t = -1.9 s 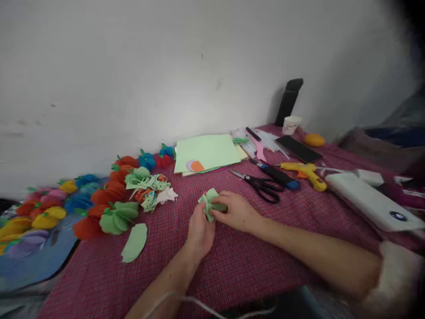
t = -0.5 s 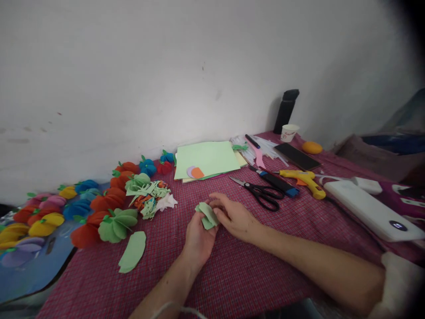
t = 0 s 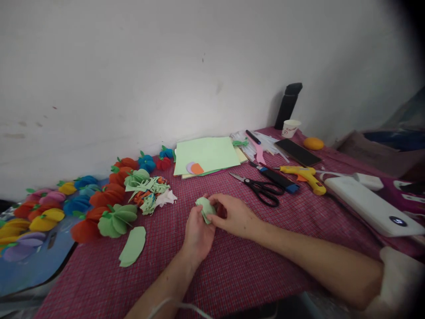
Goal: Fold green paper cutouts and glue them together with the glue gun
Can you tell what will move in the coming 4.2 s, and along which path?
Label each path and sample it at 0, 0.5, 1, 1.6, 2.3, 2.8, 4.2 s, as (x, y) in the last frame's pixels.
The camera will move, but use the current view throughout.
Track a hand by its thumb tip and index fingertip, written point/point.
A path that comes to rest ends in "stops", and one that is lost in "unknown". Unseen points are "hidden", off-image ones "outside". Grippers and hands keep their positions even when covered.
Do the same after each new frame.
right hand: (212, 218)/(207, 206) (212, 218)/(209, 199) (217, 202)/(218, 210) (218, 208)/(213, 211) (217, 204)/(218, 209) (218, 205)/(212, 205) (217, 200)/(215, 206)

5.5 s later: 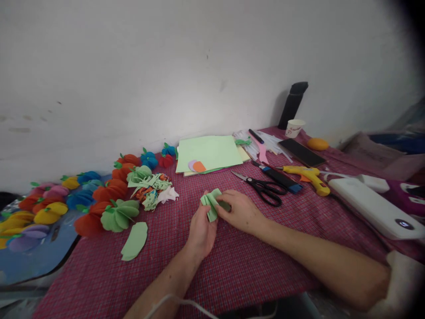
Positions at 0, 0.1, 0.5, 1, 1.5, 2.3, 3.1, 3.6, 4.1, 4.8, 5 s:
stack of light green paper cutouts: (212, 203) (212, 202) (212, 203) (210, 202) (212, 202) (213, 201) (212, 200) (213, 199) (214, 196) stops
right hand: (216, 206)/(216, 206) (217, 204)/(219, 210) (217, 203)/(218, 206) (217, 208)/(213, 208) (219, 200)/(222, 209) (213, 215)/(214, 206) (215, 208)/(212, 204) (220, 203)/(218, 204) (221, 207)/(213, 208) (212, 218)/(216, 201) (212, 216)/(216, 200)

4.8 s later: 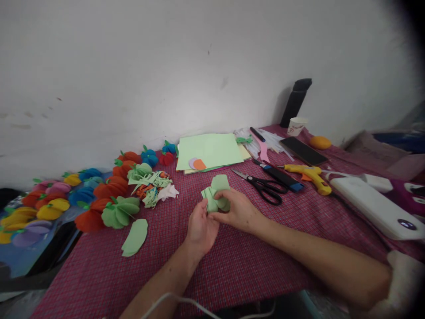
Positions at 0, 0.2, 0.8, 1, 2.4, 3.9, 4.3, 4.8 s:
left hand: (208, 198)/(215, 192) (208, 198)/(215, 193) (210, 196)/(215, 193) (209, 196)/(214, 193) (204, 196)/(209, 191) (199, 196)/(205, 196) (206, 198)/(212, 196) (210, 200)/(215, 194)
right hand: (212, 216)/(215, 199) (212, 214)/(216, 198) (214, 208)/(217, 198) (214, 208)/(217, 197) (224, 197)/(218, 196) (222, 192)/(228, 200) (222, 197)/(220, 202) (217, 199)/(218, 203)

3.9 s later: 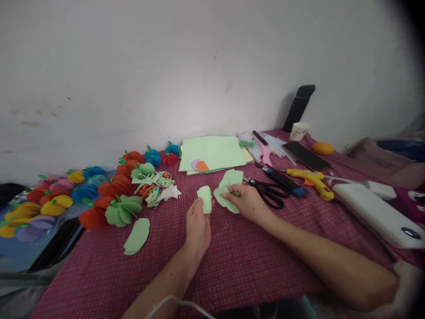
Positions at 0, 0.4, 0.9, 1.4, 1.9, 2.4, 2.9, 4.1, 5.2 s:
left hand: (202, 197)/(208, 197) (209, 199)/(215, 197) (213, 201)/(217, 195) (204, 198)/(211, 195) (208, 199)/(213, 196) (211, 200)/(216, 195) (204, 198)/(210, 195) (206, 198)/(211, 195) (215, 202)/(222, 196)
right hand: (224, 193)/(231, 202) (225, 199)/(222, 204) (219, 200)/(221, 204) (224, 196)/(226, 199) (224, 199)/(219, 202) (222, 199)/(225, 209) (223, 195)/(230, 202) (222, 196)/(228, 207) (217, 199)/(225, 212)

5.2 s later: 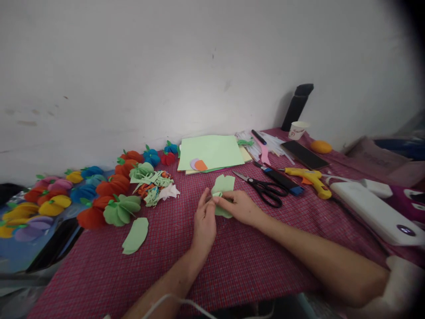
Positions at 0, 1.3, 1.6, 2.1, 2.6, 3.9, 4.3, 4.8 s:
stack of light green paper cutouts: (222, 191) (219, 193) (220, 191) (219, 194) (219, 193) (215, 195) (217, 201) (219, 203)
left hand: (213, 201)/(220, 195) (215, 201)/(207, 188) (210, 198)/(209, 200) (213, 198)/(210, 203) (210, 196)/(208, 197) (209, 202)/(210, 194) (215, 207)/(212, 191) (220, 214)/(210, 186)
right hand: (215, 198)/(223, 211) (218, 199)/(219, 206) (220, 195)/(223, 204) (217, 200)/(220, 209) (215, 202)/(221, 210) (218, 194)/(210, 193) (221, 208)/(217, 208) (219, 210)/(217, 209)

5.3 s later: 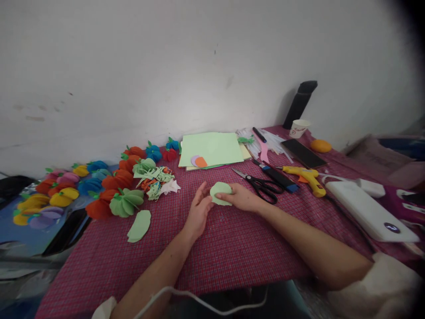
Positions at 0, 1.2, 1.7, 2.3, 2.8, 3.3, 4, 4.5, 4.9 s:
stack of light green paper cutouts: (221, 193) (212, 189) (210, 195) (214, 198) (215, 206) (204, 207) (231, 186) (224, 203) (234, 193)
left hand: (212, 196)/(207, 182) (203, 191)/(205, 189) (209, 192)/(210, 189) (210, 192)/(213, 191) (217, 197)/(218, 200) (198, 214)/(193, 192) (253, 268)/(256, 231) (209, 220)/(207, 201) (235, 255)/(236, 221)
right hand: (216, 197)/(215, 199) (226, 178)/(228, 181) (218, 193)/(219, 191) (223, 194)/(228, 199) (216, 194)/(213, 196) (210, 208)/(209, 209) (233, 188)/(233, 189) (226, 206)/(226, 202) (236, 196)/(236, 193)

